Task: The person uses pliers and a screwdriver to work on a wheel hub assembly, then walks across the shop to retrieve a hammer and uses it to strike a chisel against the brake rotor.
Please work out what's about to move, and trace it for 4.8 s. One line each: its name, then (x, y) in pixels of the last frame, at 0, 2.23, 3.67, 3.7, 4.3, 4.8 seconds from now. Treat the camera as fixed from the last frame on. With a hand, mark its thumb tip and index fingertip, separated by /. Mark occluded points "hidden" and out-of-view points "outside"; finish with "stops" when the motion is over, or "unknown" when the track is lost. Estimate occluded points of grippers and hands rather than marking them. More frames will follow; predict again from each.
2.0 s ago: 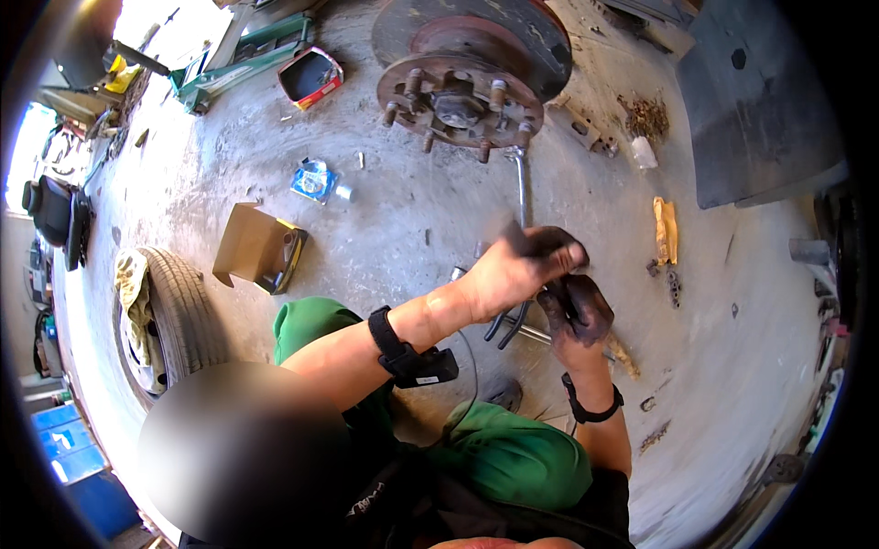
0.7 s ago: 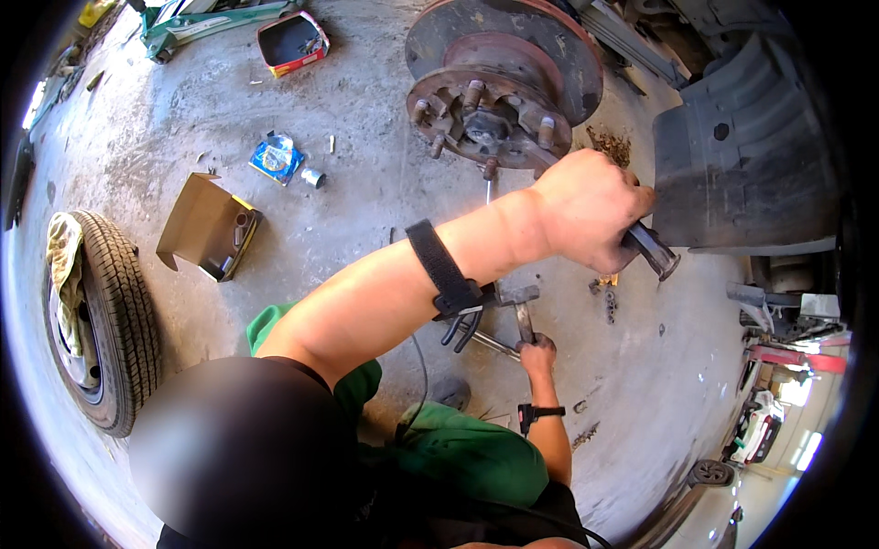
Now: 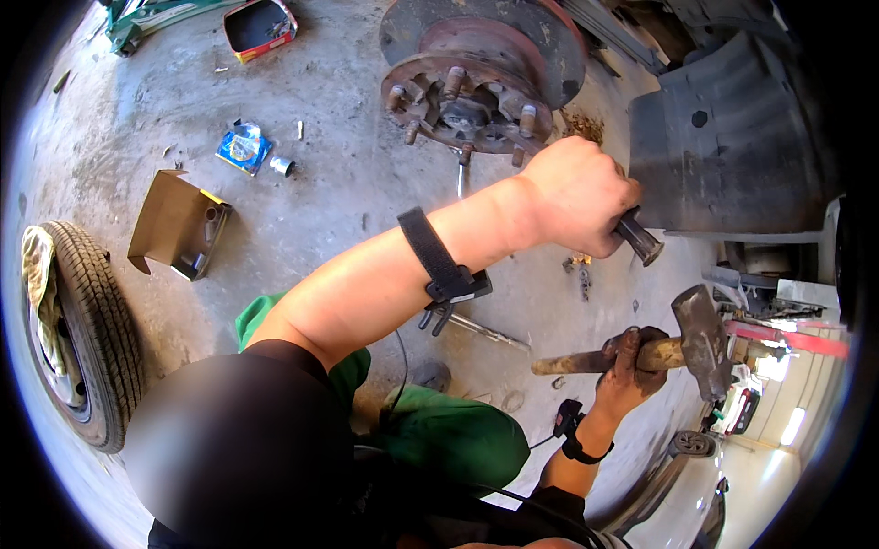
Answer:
dark steel chisel: (625, 225) (613, 187) (605, 187) (603, 190) (615, 193) (616, 190)
wooden-handled hammer: (657, 354) (671, 333) (660, 331) (679, 344) (699, 384) (707, 385)
left hand: (607, 222)/(604, 202) (601, 189)/(593, 173) (590, 192)/(591, 178) (591, 189)/(595, 177) (596, 191)/(602, 178) (600, 188)/(606, 175)
right hand: (627, 325)/(632, 335) (662, 299)/(660, 308) (645, 306)/(654, 294) (667, 317)/(675, 305) (722, 355)/(734, 348) (720, 362)/(735, 360)

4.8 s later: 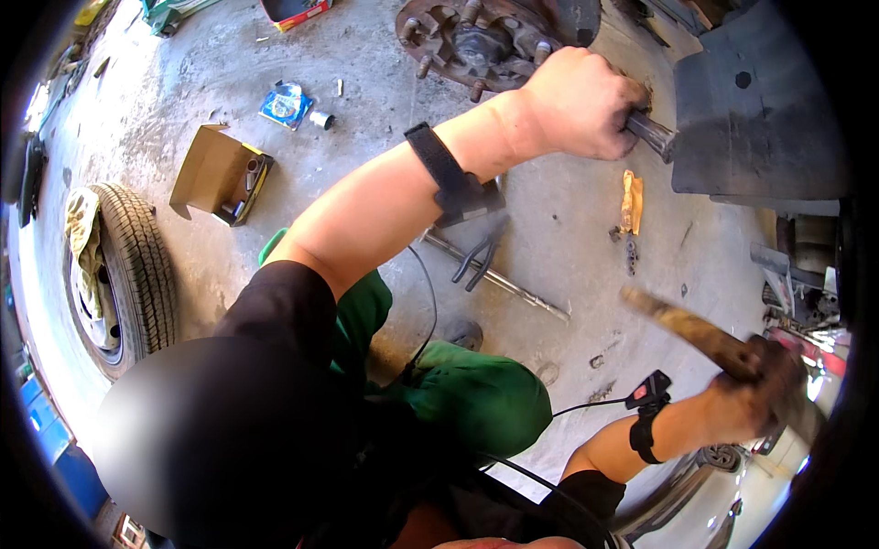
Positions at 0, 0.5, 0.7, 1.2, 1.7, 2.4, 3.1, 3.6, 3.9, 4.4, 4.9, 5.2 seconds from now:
dark steel chisel: (635, 122) (611, 193) (548, 214) (432, 194) (446, 135) (416, 83) (434, 147) (526, 237) (533, 247) (533, 267) (564, 319) (610, 86)
wooden-handled hammer: (742, 360) (630, 283) (562, 265) (523, 267) (523, 267) (523, 267) (523, 267) (523, 267) (523, 267) (529, 280) (558, 324) (599, 97)
left hand: (617, 119)/(622, 106) (586, 186)/(588, 171) (543, 228)/(546, 212) (464, 211)/(456, 201) (477, 140)/(450, 154) (444, 91)/(438, 111) (461, 100)/(455, 113) (500, 201)/(498, 190) (486, 162)/(487, 157) (504, 62)/(495, 36) outside outside
right hand: (758, 334)/(773, 335) (614, 255)/(619, 266) (562, 256)/(569, 258) (560, 115)/(537, 115) (515, 75)/(510, 87) (494, 54)/(462, 61) (465, 151)/(449, 149) (522, 253)/(531, 259) (522, 262)/(536, 263) (513, 296)/(525, 293) (542, 333)/(551, 334) (590, 124)/(589, 132)

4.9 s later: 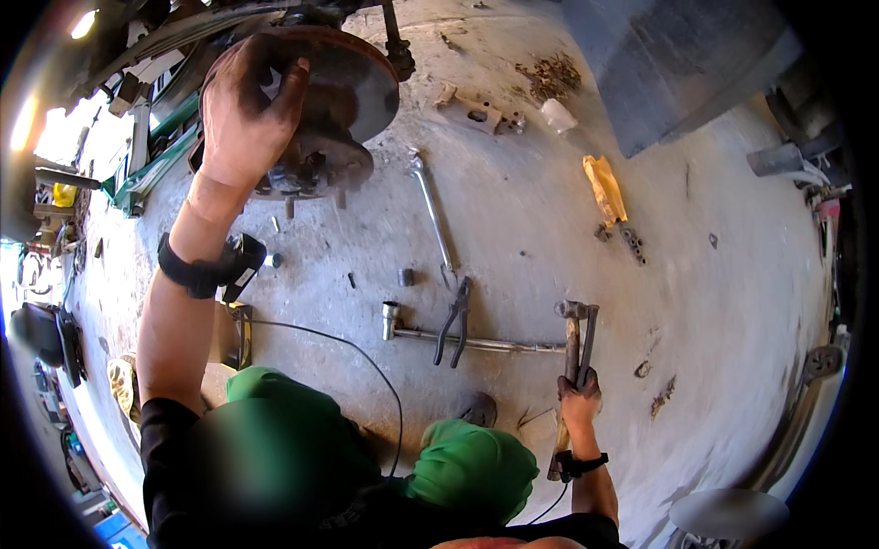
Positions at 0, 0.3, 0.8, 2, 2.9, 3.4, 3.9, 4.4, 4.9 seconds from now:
dark steel chisel: (586, 350) (519, 82) hidden hidden hidden hidden hidden hidden hidden
wooden-handled hammer: (571, 365) (507, 104) hidden hidden hidden hidden hidden hidden hidden
rusty wheel hub and brake rotor: (305, 121) (299, 115) (300, 114) (278, 121) stops
left hand: (302, 67)/(291, 54) (302, 63)/(291, 52) (293, 73)/(284, 71) (388, 338)/(383, 326) (307, 285)/(311, 288) (317, 239)/(317, 255) (258, 186)/(261, 186) (235, 180)/(239, 184) (154, 186)/(165, 184)
right hand: (567, 374)/(578, 370) (518, 136)/(525, 144) (442, 225)/(448, 223) (299, 150)/(311, 95) (302, 96)/(294, 71) (360, 2)/outside (342, 1)/outside (314, 21)/(301, 8) (279, 40)/(310, 27)

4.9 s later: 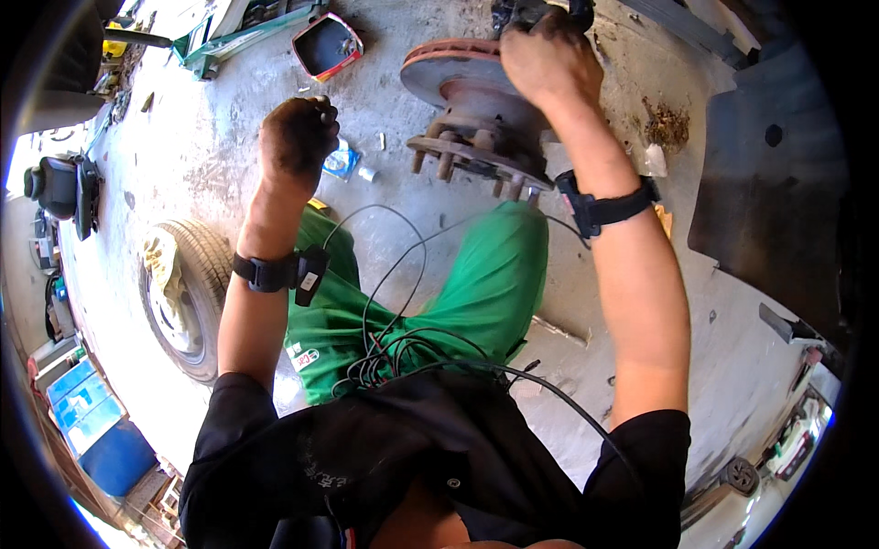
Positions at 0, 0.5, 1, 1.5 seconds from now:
left hand: (306, 101)/(322, 103) (306, 75)/(328, 79) (422, 42)/(412, 46) (432, 51)/(430, 60)
right hand: (514, 29)/(537, 24) (541, 42)/(552, 35) (539, 40)/(553, 32) (538, 33)/(549, 17)

